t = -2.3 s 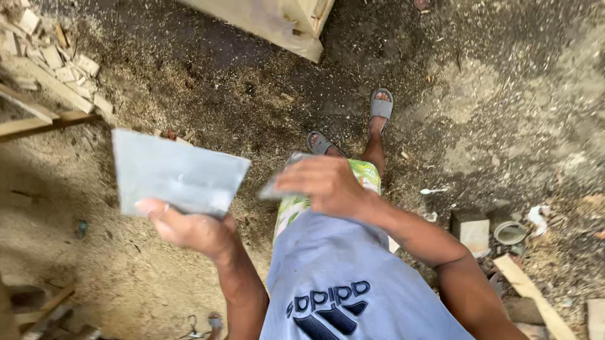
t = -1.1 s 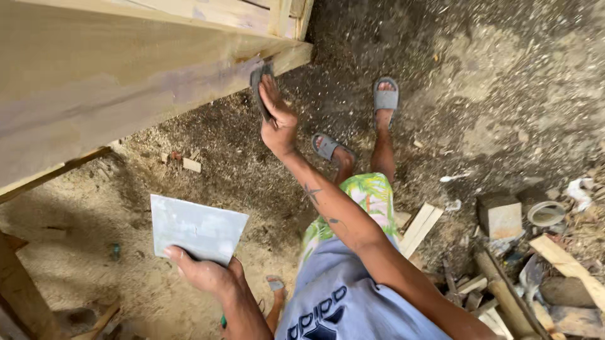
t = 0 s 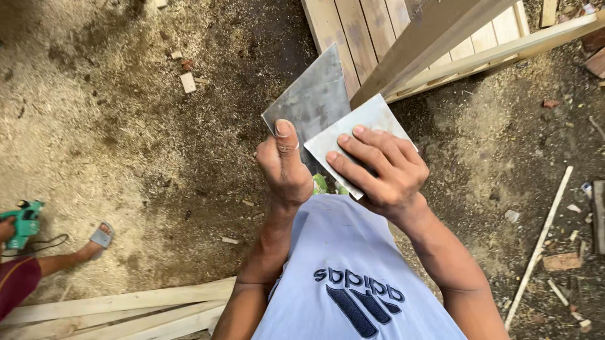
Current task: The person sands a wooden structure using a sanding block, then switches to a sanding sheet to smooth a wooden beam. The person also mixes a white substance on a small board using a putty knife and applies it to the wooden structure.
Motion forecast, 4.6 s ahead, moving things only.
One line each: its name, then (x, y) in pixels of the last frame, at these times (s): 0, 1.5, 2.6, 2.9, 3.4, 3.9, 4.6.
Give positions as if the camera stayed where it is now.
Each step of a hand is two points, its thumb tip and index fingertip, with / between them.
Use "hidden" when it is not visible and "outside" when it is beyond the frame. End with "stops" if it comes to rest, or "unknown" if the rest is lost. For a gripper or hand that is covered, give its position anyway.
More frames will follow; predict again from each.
large metal scraper plate: (310, 102) (313, 115) (228, 155) (207, 156) (190, 130) (124, 90) outside
small metal scraper plate: (359, 144) (412, 144) (380, 125) (372, 120) (354, 138) (277, 75) outside
left hand: (280, 128)/(299, 151) (265, 136)/(297, 119) (198, 150)/(209, 147) (177, 151)/(188, 148) (153, 127)/(176, 123) (96, 102)/(115, 98) outside
right hand: (334, 165)/(328, 153) (417, 159)/(406, 141) (377, 126)/(386, 121) (367, 115)/(377, 113) (349, 138)/(360, 138) (277, 68)/(276, 62) outside

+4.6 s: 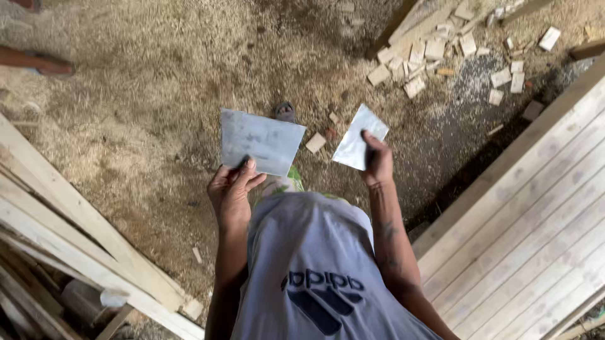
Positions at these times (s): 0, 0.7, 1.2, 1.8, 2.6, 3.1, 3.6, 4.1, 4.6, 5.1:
large metal scraper plate: (260, 143) outside outside outside outside outside outside outside outside outside
small metal scraper plate: (359, 138) outside outside outside outside outside outside outside outside outside
left hand: (247, 160)/(246, 158) outside outside outside outside outside outside outside outside outside
right hand: (368, 131)/(360, 125) outside outside outside outside outside outside outside outside outside

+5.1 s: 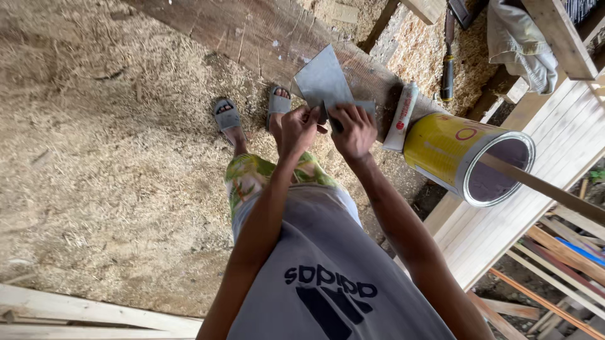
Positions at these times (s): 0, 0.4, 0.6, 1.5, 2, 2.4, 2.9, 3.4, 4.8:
large metal scraper plate: (324, 81) (322, 84) (312, 93) (324, 69) (330, 67) (313, 91) (331, 96) (315, 100) (313, 101)
small metal scraper plate: (350, 112) (344, 109) (334, 75) (322, 92) (317, 91) (312, 62) (348, 114) (348, 95) (326, 69)
left hand: (319, 110)/(321, 114) (319, 113)/(321, 115) (319, 114)/(322, 118) (314, 113)/(317, 116) (316, 118)/(317, 117) (319, 113)/(323, 120) (322, 118)/(320, 117) (323, 118)/(323, 117) (316, 125)/(315, 129)
right hand: (328, 109)/(332, 109) (322, 103)/(327, 103) (316, 72)/(321, 70) (308, 102)/(308, 98) (302, 96)/(300, 91) (314, 57)/(305, 56) (338, 115)/(335, 110) (331, 96)/(333, 89) (311, 70)/(313, 70)

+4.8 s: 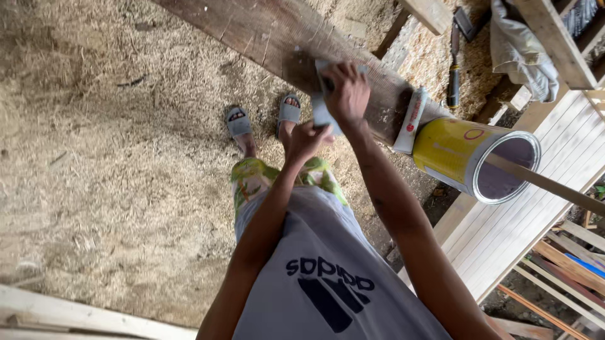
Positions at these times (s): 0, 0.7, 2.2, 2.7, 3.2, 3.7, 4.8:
large metal scraper plate: (324, 109) (256, 133) (333, 84) (337, 89) (340, 78) (339, 86) (327, 87)
small metal scraper plate: (338, 77) (333, 99) (325, 101) (327, 106) (325, 88) (327, 102) (335, 84)
left hand: (327, 130)/(326, 135) (243, 145)/(251, 147) (315, 114)/(315, 114) (320, 115)/(321, 114) (324, 107)/(323, 115) (319, 111)/(324, 108) (321, 110)/(322, 110)
right hand: (324, 78)/(326, 78) (317, 122)/(318, 93) (314, 113)/(307, 91) (315, 96)/(312, 84) (319, 97)/(313, 80) (312, 95)/(312, 78) (330, 93)/(323, 77)

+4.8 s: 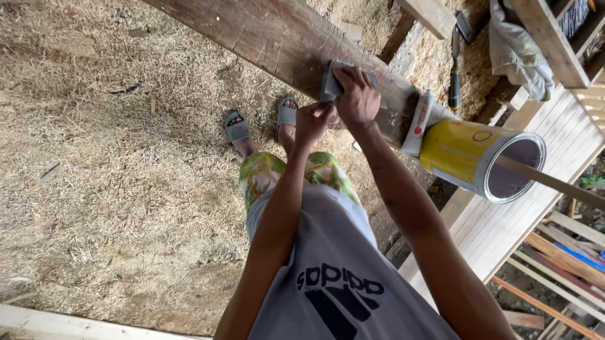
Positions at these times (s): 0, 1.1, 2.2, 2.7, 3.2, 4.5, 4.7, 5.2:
large metal scraper plate: (338, 83) (341, 93) (334, 83) (336, 82) (332, 86) (325, 88) (342, 79) (324, 82)
small metal scraper plate: (351, 81) (394, 96) (351, 115) (344, 110) (340, 80) (334, 65) (330, 103) (329, 73)
left hand: (332, 106)/(333, 106) (326, 121)/(326, 103) (332, 107)/(335, 101) (336, 110)/(334, 110) (334, 114)/(334, 115) (341, 106)/(341, 111) (337, 102)/(334, 112) (339, 111)/(332, 124)
right hand: (345, 90)/(338, 75) (394, 94)/(394, 79) (344, 109)/(337, 96) (334, 104)/(326, 93) (330, 84)/(320, 72) (339, 74)/(331, 63) (326, 90)/(319, 77) (324, 80)/(317, 67)

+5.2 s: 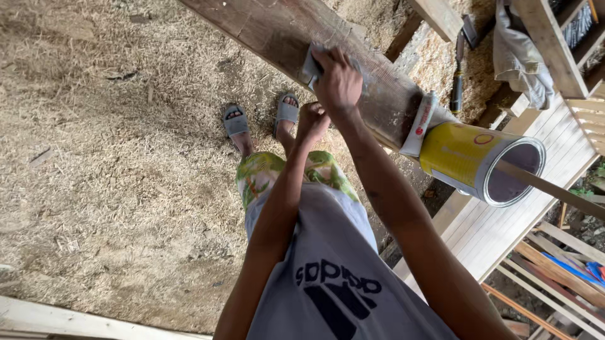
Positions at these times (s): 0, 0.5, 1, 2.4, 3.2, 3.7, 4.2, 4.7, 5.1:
large metal scraper plate: (324, 76) (339, 71) (314, 86) (341, 140) (316, 115) (293, 121) (305, 118) (315, 127) (292, 163)
small metal scraper plate: (330, 64) (340, 82) (388, 63) (409, 68) (404, 174) (433, 80) (403, 184) (410, 117) (381, 59)
left hand: (338, 106)/(330, 119) (336, 103)/(333, 108) (311, 104)/(311, 102) (330, 154)/(332, 137) (293, 127)/(307, 114) (268, 131)/(297, 118) (302, 135)/(312, 128) (307, 141)/(323, 136) (282, 172)/(285, 161)
right hand: (325, 71)/(319, 58) (336, 81)/(327, 65) (384, 55)/(389, 38) (435, 41)/(415, 58) (418, 178)/(414, 155) (447, 67)/(463, 59) (410, 196)/(409, 200) (430, 129)/(419, 133) (390, 54)/(393, 63)

